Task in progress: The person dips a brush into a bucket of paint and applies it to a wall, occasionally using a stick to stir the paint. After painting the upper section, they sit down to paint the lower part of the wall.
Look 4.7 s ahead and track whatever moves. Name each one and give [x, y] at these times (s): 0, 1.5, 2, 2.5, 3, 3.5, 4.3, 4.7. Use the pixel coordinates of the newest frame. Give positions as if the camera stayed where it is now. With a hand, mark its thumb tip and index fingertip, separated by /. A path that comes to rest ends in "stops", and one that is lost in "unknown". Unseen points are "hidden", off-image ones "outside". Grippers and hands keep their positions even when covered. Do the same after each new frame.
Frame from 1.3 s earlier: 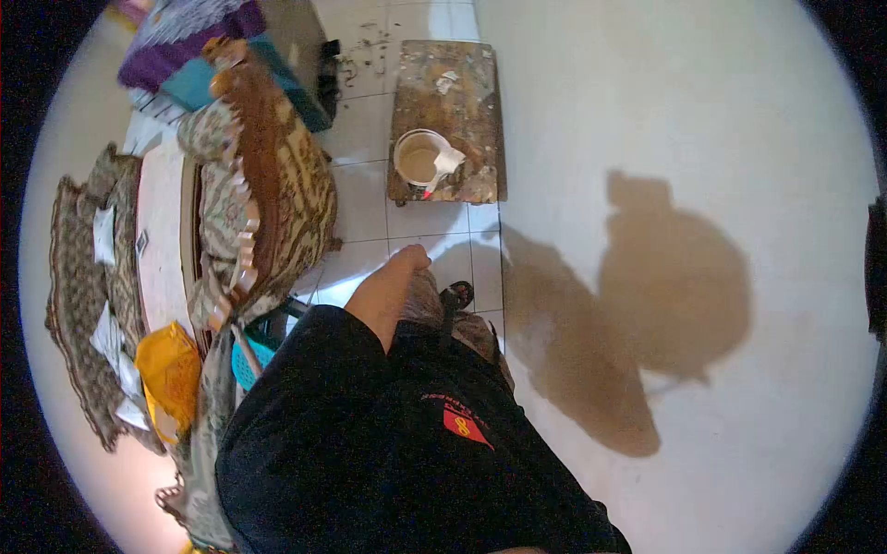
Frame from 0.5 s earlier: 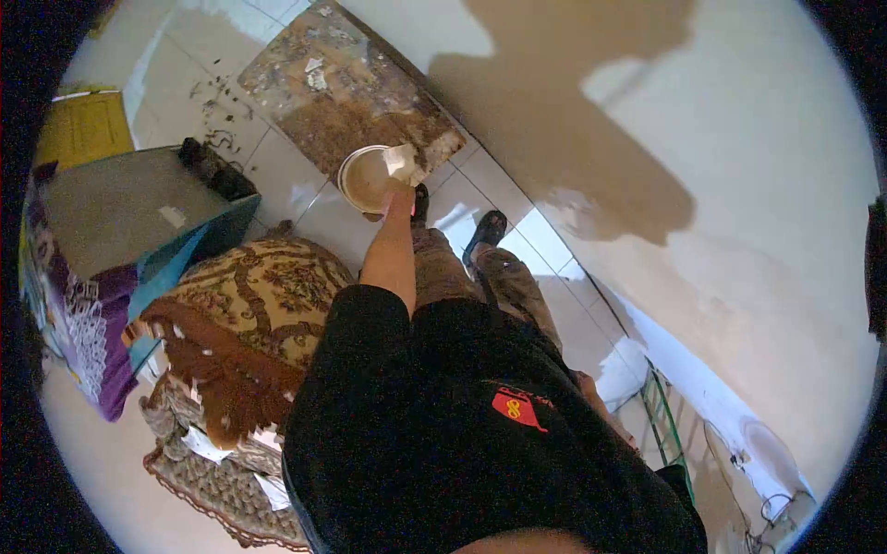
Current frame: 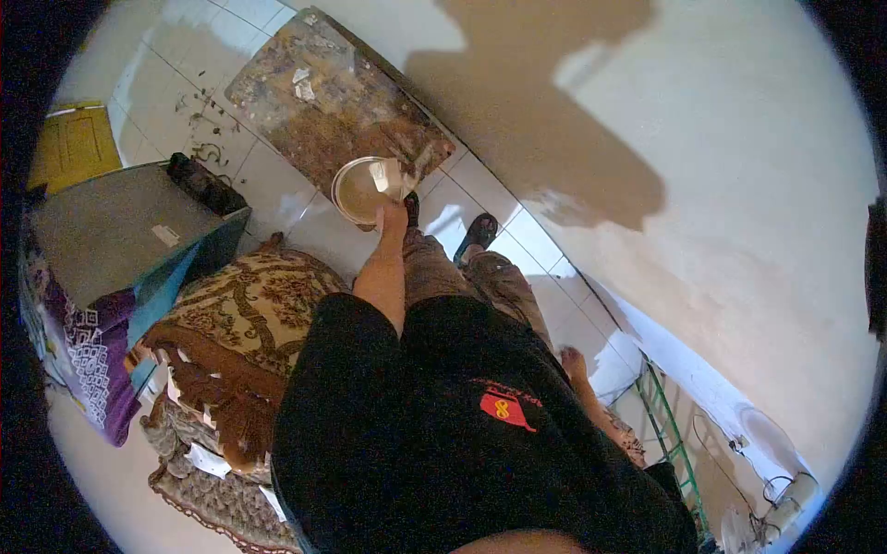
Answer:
small white paint bucket: [364, 191] [364, 191] [372, 188] [372, 191] [405, 223] [558, 321] [631, 369] [654, 363]
paintbrush with red-tipped handle: [389, 187] [445, 223] [475, 239] [482, 232] [572, 271] [611, 349] [644, 390] [639, 360]
left hand: [399, 201]/[396, 203] [322, 183]/[318, 195] [341, 188]/[337, 193] [371, 190]/[364, 180] [431, 220]/[417, 220] [596, 338]/[587, 320] [684, 380]/[659, 380] [699, 391]/[674, 378]
right hand: [556, 351]/[558, 349] [492, 225]/[466, 234] [521, 248]/[497, 247] [526, 248]/[502, 247] [617, 315]/[602, 306] [623, 381]/[617, 375] [653, 412]/[649, 406] [660, 375]/[650, 370]

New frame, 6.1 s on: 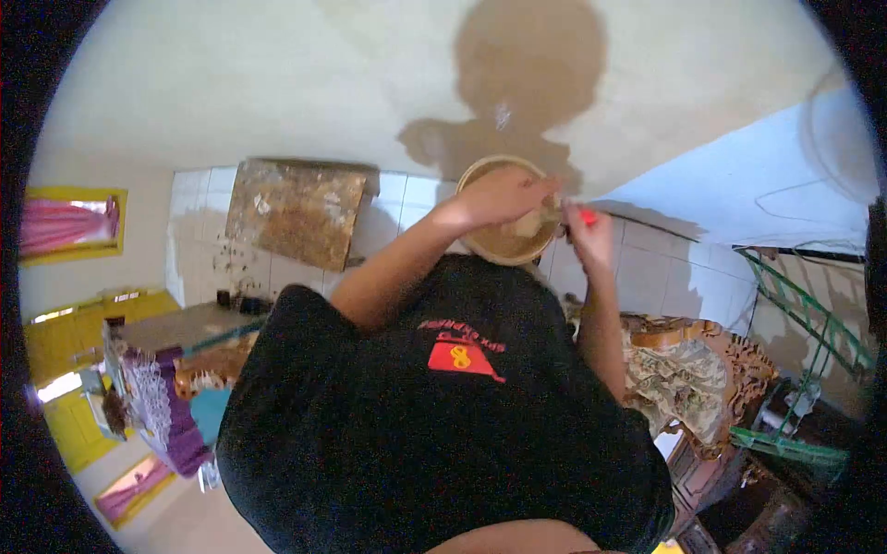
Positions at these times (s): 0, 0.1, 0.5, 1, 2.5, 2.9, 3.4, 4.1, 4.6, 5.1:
small white paint bucket: [509, 212] [515, 212] [522, 217] [537, 232] [541, 211] [549, 221] [567, 228] [556, 223] stops
paintbrush with red-tipped handle: [541, 217] [549, 223] [549, 229] [547, 237] [558, 224] [553, 223] [564, 228] [555, 227] [573, 229] [572, 230]
left hand: [553, 182]/[523, 204] [555, 185]/[531, 203] [563, 192]/[551, 199] [573, 206]/[554, 218] [561, 178]/[555, 196] [564, 190]/[560, 192] [593, 197]/[584, 204] [583, 192]/[569, 209] stops
right hand: [567, 205]/[564, 221] [580, 213]/[573, 228] [588, 225]/[581, 233] [586, 223]/[574, 234] [591, 217]/[583, 224] [581, 223]/[575, 224] [590, 230]/[584, 231] [586, 224]/[579, 228] [599, 228]/[590, 227] [597, 229]/[587, 229]

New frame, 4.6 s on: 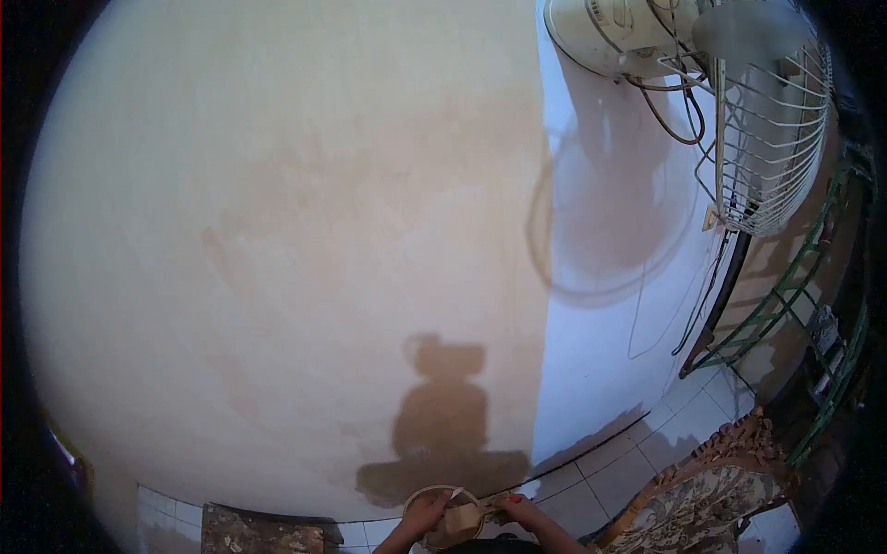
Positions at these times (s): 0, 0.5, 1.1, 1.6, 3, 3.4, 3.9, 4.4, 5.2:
small white paint bucket: [443, 518] [444, 517] [448, 511] [413, 522] [431, 500] [437, 501] [440, 501] stops
paintbrush with red-tipped handle: [475, 514] [476, 515] [479, 510] [452, 520] [605, 213] [594, 105] [597, 106] [602, 150] [602, 129]
left hand: [449, 492]/[451, 507] [450, 491]/[453, 506] [448, 482]/[453, 488] [411, 481]/[419, 495] [411, 461]/[429, 478] [416, 462]/[429, 479] [426, 463]/[439, 480] [433, 473]/[443, 480] [448, 472]/[454, 479]
right hand: [494, 502]/[490, 505] [494, 504]/[489, 507] [496, 504]/[492, 506] [479, 518]/[473, 517] [648, 251]/[633, 235] [625, 133]/[617, 127] [631, 138]/[622, 131] [632, 171]/[622, 162] [638, 158]/[629, 148]

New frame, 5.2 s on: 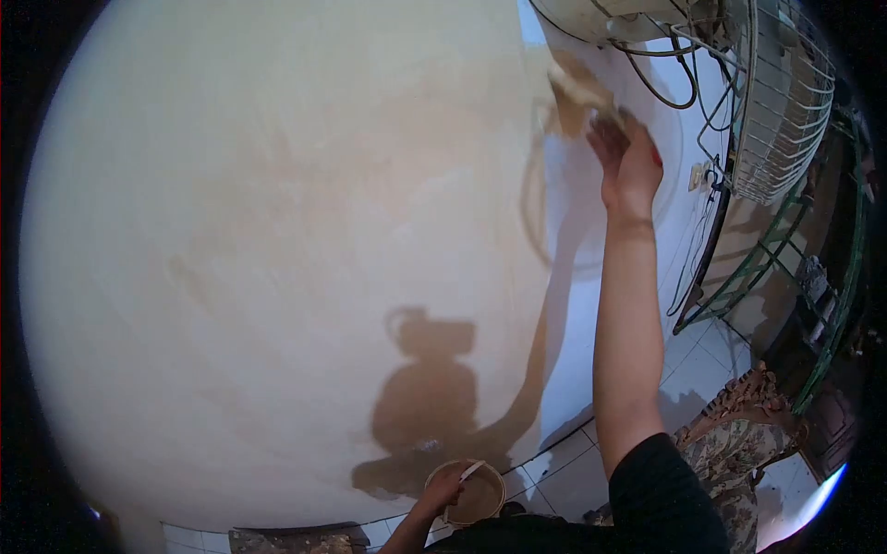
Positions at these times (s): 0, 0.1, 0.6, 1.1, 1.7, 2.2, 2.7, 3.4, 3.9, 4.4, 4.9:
small white paint bucket: [467, 493] [469, 493] [472, 489] [469, 493] [456, 498] [455, 502] [460, 496] [469, 488] [473, 486] [457, 503] [445, 507]
paintbrush with red-tipped handle: [593, 97] [598, 146] [595, 138] [579, 144] [598, 244] [592, 77] [626, 181] [593, 273] [589, 151] [586, 164] [587, 194]
left hand: [467, 466]/[473, 471] [467, 467]/[473, 470] [475, 466]/[481, 465] [468, 463]/[474, 479] [461, 473]/[464, 486] [461, 479]/[462, 492] [464, 473]/[463, 487] [473, 467]/[474, 476] [472, 470]/[472, 484] [460, 485]/[460, 490] [449, 494]/[448, 497]
right hand: [635, 126]/[622, 116] [636, 165]/[624, 157] [631, 161]/[619, 156] [610, 140]/[603, 143] [629, 242]/[616, 241] [635, 93]/[619, 91] [636, 210]/[644, 193] [614, 298]/[606, 277] [612, 202]/[606, 174] [617, 218]/[615, 194] [614, 232]/[607, 210]

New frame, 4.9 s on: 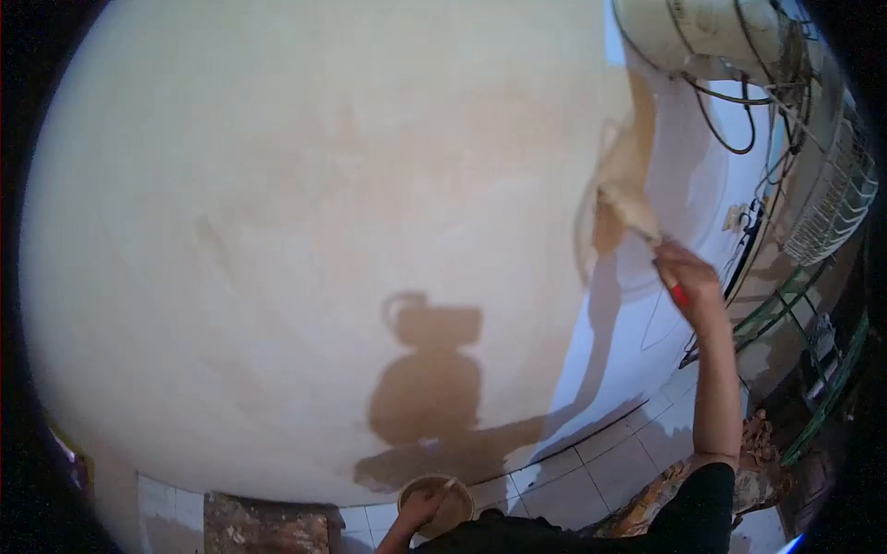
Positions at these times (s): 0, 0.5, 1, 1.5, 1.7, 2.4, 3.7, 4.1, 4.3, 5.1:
small white paint bucket: [437, 507] [439, 508] [438, 507] [441, 510] [440, 510] [439, 514] [445, 505] [444, 502] [440, 505] [418, 510]
paintbrush with red-tipped handle: [642, 222] [638, 194] [640, 193] [647, 243] [634, 318] [616, 316] [676, 169] [652, 241] [664, 124] [664, 108]
right hand: [661, 264]/[658, 240] [654, 239]/[659, 217] [653, 239]/[659, 217] [671, 267]/[664, 260] [657, 326]/[649, 322] [640, 325]/[633, 320] [703, 192]/[692, 185] [677, 240]/[667, 241] [698, 131]/[689, 132] [686, 112]/[684, 113]

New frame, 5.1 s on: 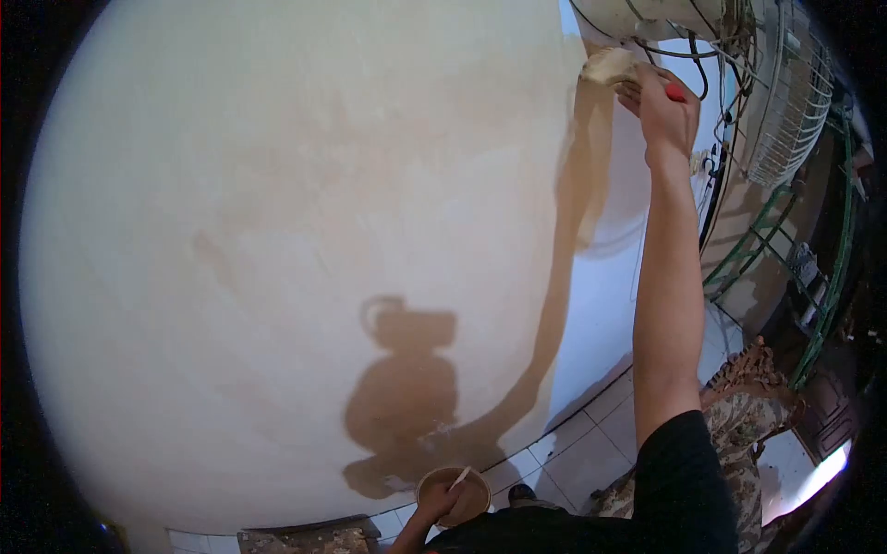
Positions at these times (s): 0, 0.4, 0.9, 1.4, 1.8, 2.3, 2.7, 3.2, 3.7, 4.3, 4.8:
small white paint bucket: [455, 496] [473, 483] [490, 471] [489, 478] [487, 483] [484, 483] [486, 480] [488, 477] [487, 474] [483, 481] [490, 479]
paintbrush with red-tipped handle: [621, 71] [636, 117] [634, 118] [633, 129] [630, 109] [645, 158] [635, 180] [654, 110] [625, 218] [626, 265] [627, 195]
left hand: [463, 480]/[459, 486] [478, 469]/[474, 473] [499, 457]/[493, 460] [494, 463]/[487, 467] [492, 470]/[486, 467] [489, 470]/[484, 475] [490, 465]/[484, 465] [493, 464]/[488, 463] [494, 461]/[487, 463] [484, 468]/[480, 463] [492, 467]/[489, 468]
right hand: [641, 72]/[639, 73] [672, 130]/[664, 125] [660, 126]/[659, 128] [660, 135]/[659, 137] [653, 96]/[652, 98] [669, 155]/[668, 158] [658, 179]/[657, 181] [668, 121]/[665, 122] [642, 214]/[640, 217] [637, 263]/[638, 267] [648, 212]/[648, 212]

